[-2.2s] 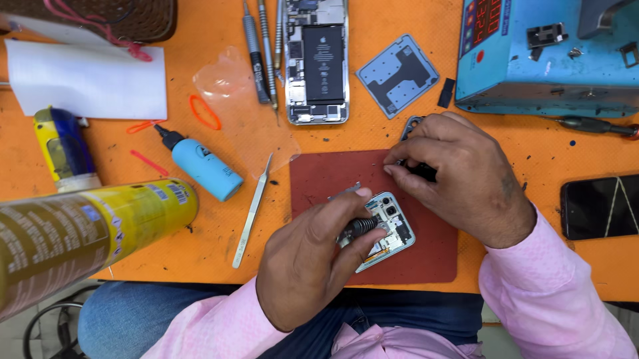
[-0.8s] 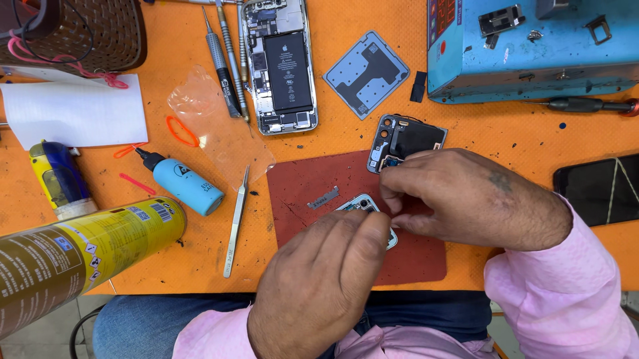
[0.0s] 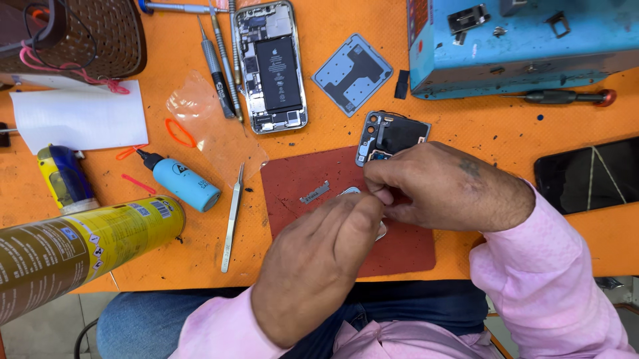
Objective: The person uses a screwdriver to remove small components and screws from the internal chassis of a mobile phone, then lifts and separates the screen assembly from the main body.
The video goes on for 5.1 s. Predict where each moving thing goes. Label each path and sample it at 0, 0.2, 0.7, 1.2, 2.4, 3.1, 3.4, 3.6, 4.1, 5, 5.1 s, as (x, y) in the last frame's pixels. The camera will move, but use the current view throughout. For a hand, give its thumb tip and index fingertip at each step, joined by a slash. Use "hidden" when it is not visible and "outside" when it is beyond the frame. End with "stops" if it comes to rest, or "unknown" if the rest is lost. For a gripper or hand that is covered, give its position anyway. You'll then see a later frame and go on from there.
black ribbed precision screwdriver: hidden hidden hidden hidden hidden (307, 199) (297, 187) (283, 186) (284, 206) (346, 235) (345, 235)
left hand: (370, 238)/(375, 209) (362, 241)/(374, 203) (366, 247)/(373, 224) (375, 231)/(366, 198) (356, 257)/(378, 220) (332, 203)/(294, 170) (323, 191)/(281, 158) (311, 189)/(264, 159) (311, 206)/(267, 178) (364, 243)/(345, 214) (365, 242)/(344, 214)
right hand: (382, 214)/(389, 193) (384, 215)/(390, 192) (389, 211)/(387, 188) (382, 202)/(376, 176) (371, 190)/(369, 167) (374, 197)/(361, 177) (361, 196)/(362, 178) (354, 174)/(355, 160) (355, 171)/(345, 160) (384, 217)/(379, 201) (384, 217)/(377, 202)

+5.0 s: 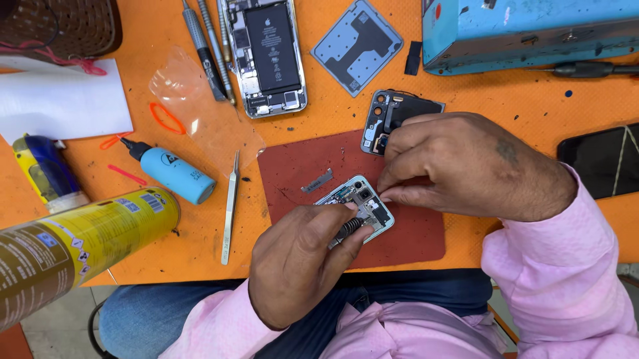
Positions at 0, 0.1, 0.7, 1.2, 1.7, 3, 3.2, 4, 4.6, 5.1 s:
black ribbed precision screwdriver: (348, 228) (348, 229) hidden hidden hidden (337, 223) (327, 220) (277, 228) (353, 242) hidden
left hand: (368, 235)/(347, 207) (369, 234)/(346, 207) (357, 272)/(374, 236) (386, 267)/(376, 235) (360, 273)/(383, 242) (370, 224)/(326, 203) (363, 222)/(315, 199) (313, 226)/(251, 208) (379, 247)/(351, 217) (378, 277)/(386, 244)
right hand: (390, 205)/(384, 188) (390, 206)/(382, 190) (388, 205)/(381, 188) (388, 205)/(385, 189) (392, 207)/(384, 190) (388, 212)/(378, 192) (384, 216)/(377, 200) (350, 164)/(334, 153) (401, 215)/(397, 201) (395, 214)/(391, 203)

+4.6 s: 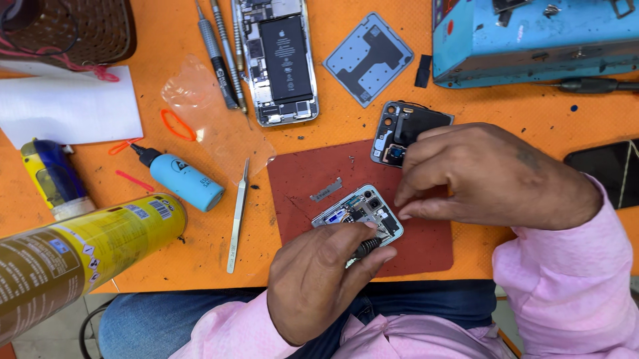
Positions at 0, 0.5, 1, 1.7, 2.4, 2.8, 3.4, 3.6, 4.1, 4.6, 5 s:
black ribbed precision screwdriver: (365, 248) hidden hidden hidden hidden hidden (366, 241) (345, 238) (275, 237) (240, 239) (273, 234)
left hand: (390, 253)/(365, 224) (390, 284)/(401, 252) (412, 267)/(410, 254) (403, 299)/(420, 270) (410, 274)/(418, 247) (394, 286)/(411, 255) (385, 251)/(364, 222) (367, 245)/(336, 219) (306, 236)/(255, 217) (273, 237)/(214, 218) (300, 232)/(245, 212)
right hand: (410, 222)/(406, 207) (404, 221)/(400, 210) (406, 222)/(395, 207) (407, 222)/(402, 209) (407, 219)/(399, 208) (409, 219)/(401, 208) (414, 233)/(397, 219) (416, 236)/(405, 222) (428, 248)/(401, 226) (362, 180)/(362, 165) (359, 171)/(347, 154)

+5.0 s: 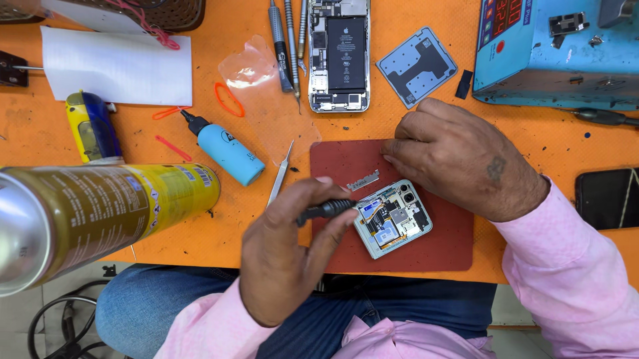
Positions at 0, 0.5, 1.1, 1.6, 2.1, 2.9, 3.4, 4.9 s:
black ribbed precision screwdriver: (330, 208) (365, 204) hidden hidden hidden hidden (375, 195) (348, 200)
left hand: (349, 213)/(315, 182) (378, 213)/(362, 175) (401, 242)/(413, 207) (416, 232)/(416, 198) (408, 224)/(412, 191) (405, 203)/(392, 175) (391, 206)/(376, 172) (368, 205)/(336, 175)
right hand: (398, 168)/(390, 151) (403, 173)/(403, 158) (425, 244)/(400, 179) (433, 246)/(392, 180) (433, 244)/(398, 181) (419, 234)/(401, 178) (410, 194)/(404, 174) (415, 160)/(407, 146)

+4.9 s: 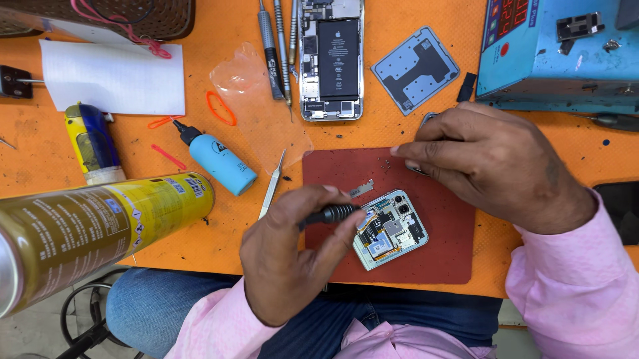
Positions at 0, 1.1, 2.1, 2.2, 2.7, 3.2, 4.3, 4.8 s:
black ribbed precision screwdriver: (335, 213) hidden hidden hidden hidden hidden (341, 194) (304, 182)
narrow metal connector bracket: (360, 189) (360, 189) (360, 189) (360, 189) (360, 189) (360, 189) (382, 202) (350, 194)
left hand: (358, 217)/(321, 189) (420, 291)/(425, 277) (427, 287)/(434, 262) (416, 304)/(431, 278) (420, 279)/(430, 252) (407, 284)/(422, 259) (367, 203)/(330, 170) (333, 187)/(285, 156)
right hand: (412, 167)/(402, 152) (432, 249)/(395, 184) (435, 252)/(397, 190) (436, 247)/(403, 188) (435, 249)/(399, 187) (429, 248)/(405, 189) (403, 209)/(404, 185) (389, 172)/(375, 161)

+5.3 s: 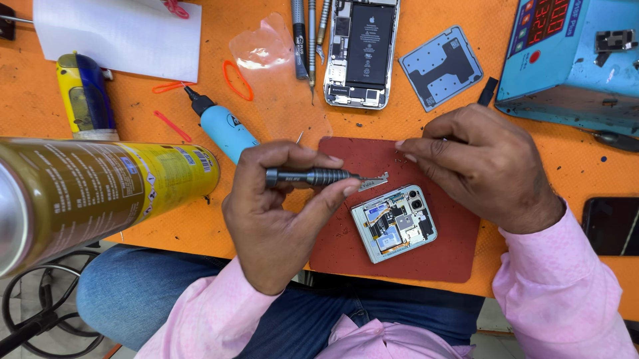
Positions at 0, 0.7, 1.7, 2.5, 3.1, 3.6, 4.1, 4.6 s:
black ribbed precision screwdriver: (318, 177) hidden hidden (303, 225) (289, 218) (326, 201) (317, 209) (333, 200)
opened light-green flip phone body: (393, 224) (393, 224) (393, 224) (393, 224) (393, 224) (393, 224) (403, 223) (397, 243)
silver metal shield plate: (403, 221) (403, 221) (408, 222) (417, 176) (364, 145) stops
left hand: (347, 188)/(304, 154) (370, 256)/(377, 235) (375, 255)/(377, 236) (321, 223)/(311, 204) (310, 216)/(299, 197) (334, 226)/(353, 197) (339, 228)/(363, 198) (377, 261)/(372, 206)
right hand: (408, 157)/(409, 145) (478, 171)/(484, 157) (407, 242)/(421, 232) (432, 202)/(448, 189) (387, 163)/(385, 141) (423, 260)/(422, 172) (427, 252)/(422, 173) (430, 265)/(412, 238)

